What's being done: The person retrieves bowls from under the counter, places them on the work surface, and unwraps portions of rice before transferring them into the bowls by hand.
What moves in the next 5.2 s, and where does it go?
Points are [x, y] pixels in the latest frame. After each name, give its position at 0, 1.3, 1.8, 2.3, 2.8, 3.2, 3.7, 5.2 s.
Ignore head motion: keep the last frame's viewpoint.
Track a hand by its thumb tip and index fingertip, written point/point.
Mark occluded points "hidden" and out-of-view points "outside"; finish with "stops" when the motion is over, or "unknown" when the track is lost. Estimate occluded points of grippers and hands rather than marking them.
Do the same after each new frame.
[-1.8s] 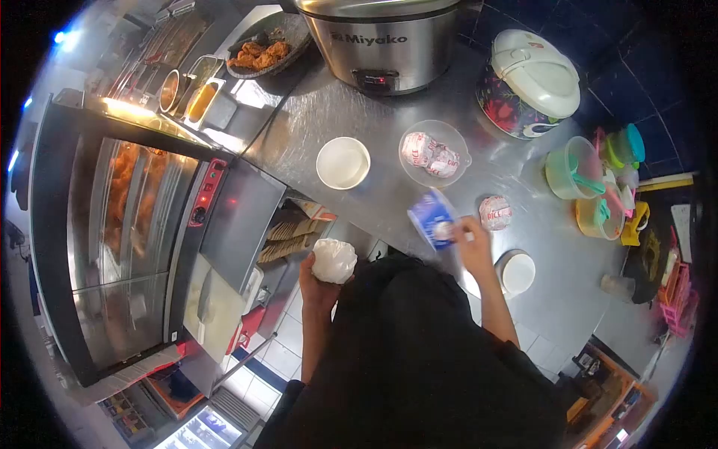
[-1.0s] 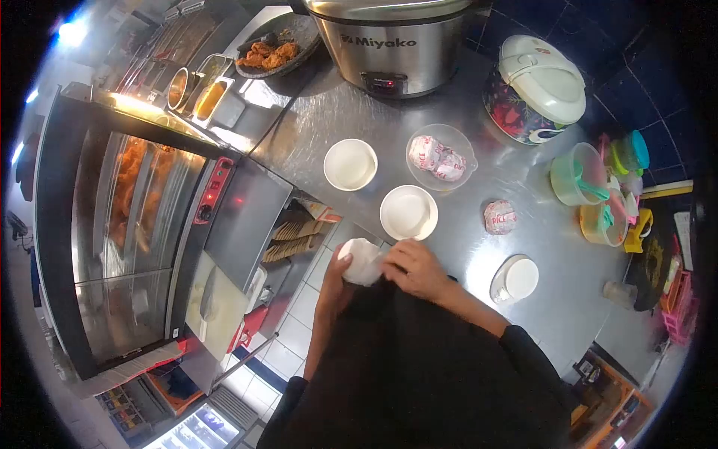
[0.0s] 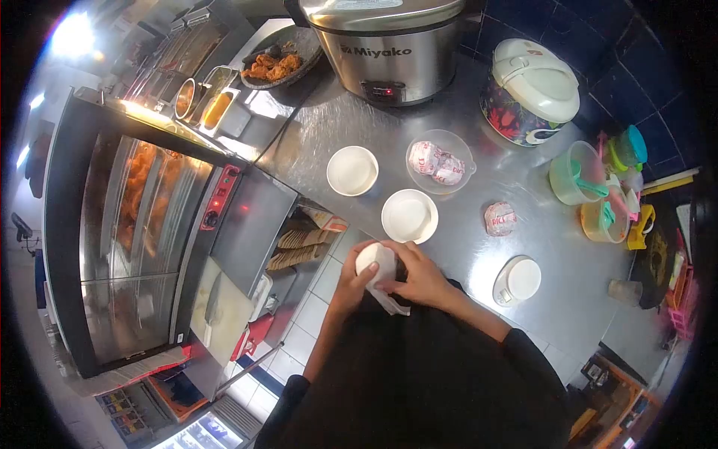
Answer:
blue and white paper bowl: [409, 217] [409, 217] [409, 217] [417, 217] [413, 214] [413, 215] [419, 229] [423, 224]
white paper rice wrapper: [379, 269] [387, 238] [379, 252] [372, 225] [408, 223] [383, 213] [400, 191] [401, 206]
portion of white rice: [375, 263] [386, 251] [396, 255] [385, 227] [413, 221] stops
left hand: [373, 263]/[372, 246] [387, 262]/[368, 229] [345, 241]/[366, 234] [348, 216]/[371, 205] [392, 200]/[394, 209] [359, 185]/[367, 200] [422, 228]/[422, 203] [414, 226]/[417, 226]
right hand: [382, 284]/[387, 249] [405, 236]/[391, 225] [417, 233]/[400, 228] [436, 220]/[440, 209] [433, 222]/[435, 213] [434, 222]/[436, 213] stops

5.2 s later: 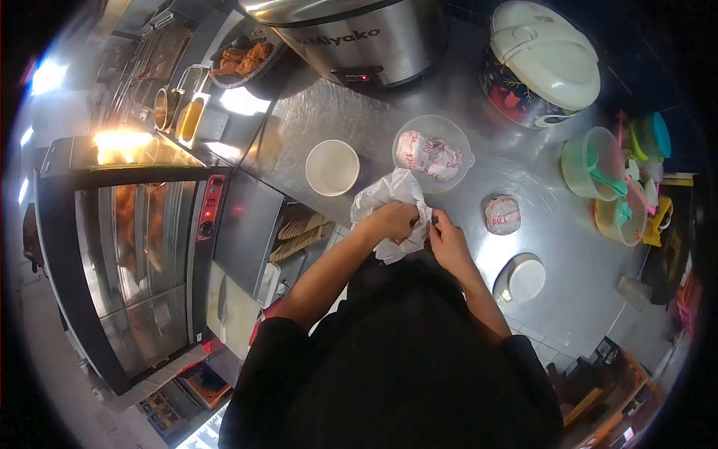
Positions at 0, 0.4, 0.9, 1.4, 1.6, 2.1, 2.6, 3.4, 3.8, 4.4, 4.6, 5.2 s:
blue and white paper bowl: [413, 230] [414, 232] [409, 235] [409, 241] [408, 245] [401, 221] stops
white paper rice wrapper: [389, 208] [389, 209] [389, 210] [389, 209] [390, 212] [356, 202] [321, 211] [532, 8] [537, 52] hidden hidden hidden
floral rice cooker's white lid: [545, 54] [545, 54] [545, 54] [545, 54] [545, 54] [545, 54] [546, 51] [585, 27] [580, 31] [548, 53] stops
left hand: [404, 229]/[408, 227] [414, 232]/[415, 233] [416, 217]/[411, 220] [412, 232]/[407, 226] [406, 264]/[406, 243] [345, 209]/[351, 205] [285, 217]/[303, 200] [565, 75]/[564, 53] [551, 94]/[549, 93] [326, 246]/[333, 234] [331, 268]/[336, 254] [339, 281]/[344, 268]
right hand: [430, 226]/[430, 214] [431, 227]/[433, 213] [430, 228]/[432, 214] [429, 234]/[439, 215] [424, 238]/[435, 218] [504, 162]/[502, 154] [537, 44]/[507, 22] unknown

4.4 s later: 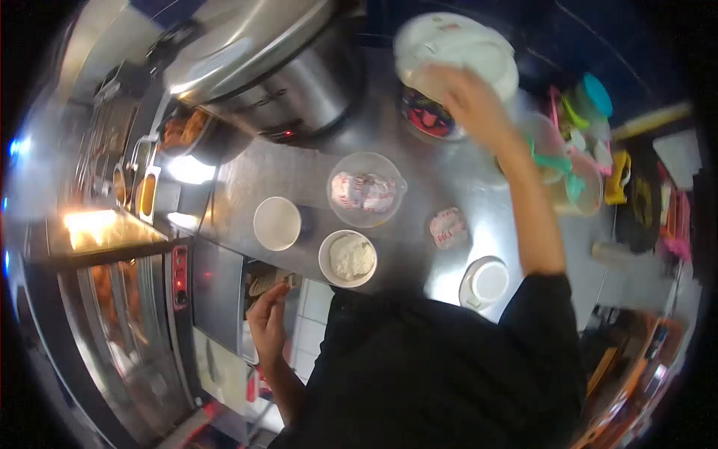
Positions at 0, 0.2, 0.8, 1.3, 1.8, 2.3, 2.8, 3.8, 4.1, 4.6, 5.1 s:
red-printed paper rice wrapper: [378, 194] [378, 194] [371, 186] [321, 257] [273, 325] [272, 338] [273, 316] [271, 305] [258, 284] [261, 222] [226, 212]
portion of red rice: hidden hidden [380, 177] [339, 238] [290, 307] [285, 322] [286, 301] [282, 296] [272, 277] [282, 216] [285, 216]
left hand: [280, 298]/[284, 286] [290, 316]/[293, 303] [298, 327]/[300, 315] [289, 263]/[306, 250] [247, 319]/[255, 312] [248, 336]/[251, 325] [248, 322]/[254, 306] [247, 317]/[253, 298] [237, 301]/[242, 282] [248, 235]/[249, 229] [201, 214]/[208, 217]
right hand: [446, 95]/[428, 75] [390, 199]/[390, 178] [375, 211]/[369, 172] [318, 289]/[313, 233] [273, 343]/[264, 313] [281, 357]/[279, 342] [274, 297]/[275, 306] [274, 290]/[271, 284] [255, 251]/[260, 248] [300, 232]/[310, 216] [289, 229]/[299, 218]

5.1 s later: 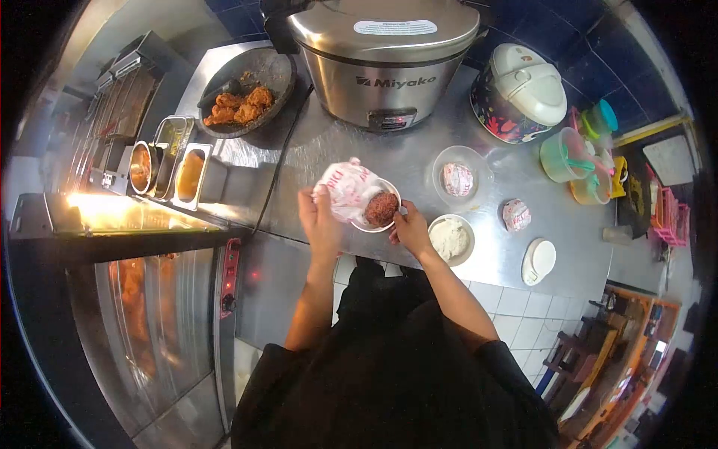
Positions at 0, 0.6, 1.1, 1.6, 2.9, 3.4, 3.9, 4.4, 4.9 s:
red-printed paper rice wrapper: [348, 189] [372, 199] [361, 187] [372, 200] [295, 221] [289, 215] [270, 231] [283, 234] [320, 239]
left hand: [322, 188]/[327, 193] [380, 226]/[380, 213] [354, 188]/[349, 184] [383, 214]/[380, 205] [275, 215]/[293, 198] [268, 213]/[284, 197] [252, 231]/[264, 216] [266, 232]/[278, 217] [296, 227]/[319, 217]
right hand: [395, 214]/[398, 204] [394, 217]/[397, 205] [394, 216]/[396, 204] [394, 215]/[396, 203] [399, 184]/[397, 184] [397, 236]/[396, 233] [387, 248]/[385, 242] [361, 253]/[357, 246] [369, 237]/[370, 231]

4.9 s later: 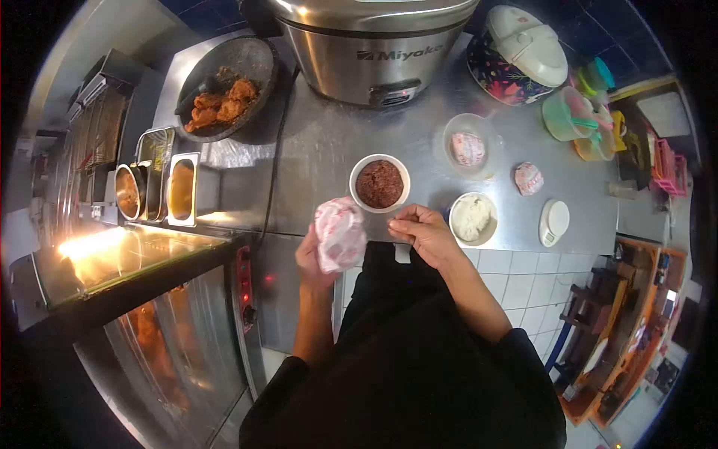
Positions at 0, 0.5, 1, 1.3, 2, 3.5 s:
red-printed paper rice wrapper: [339, 235] [361, 233] [414, 253] [444, 251] hidden hidden
left hand: [311, 226]/[334, 210] [328, 229]/[353, 213] [391, 231]/[395, 226] [434, 246]/[435, 241] [562, 368]/[578, 350] [592, 255]/[586, 253]
right hand: [393, 225]/[392, 218] [374, 261]/[368, 250] [455, 221]/[428, 211] [449, 248]/[446, 229] [570, 316]/[564, 312] [597, 322]/[596, 322]

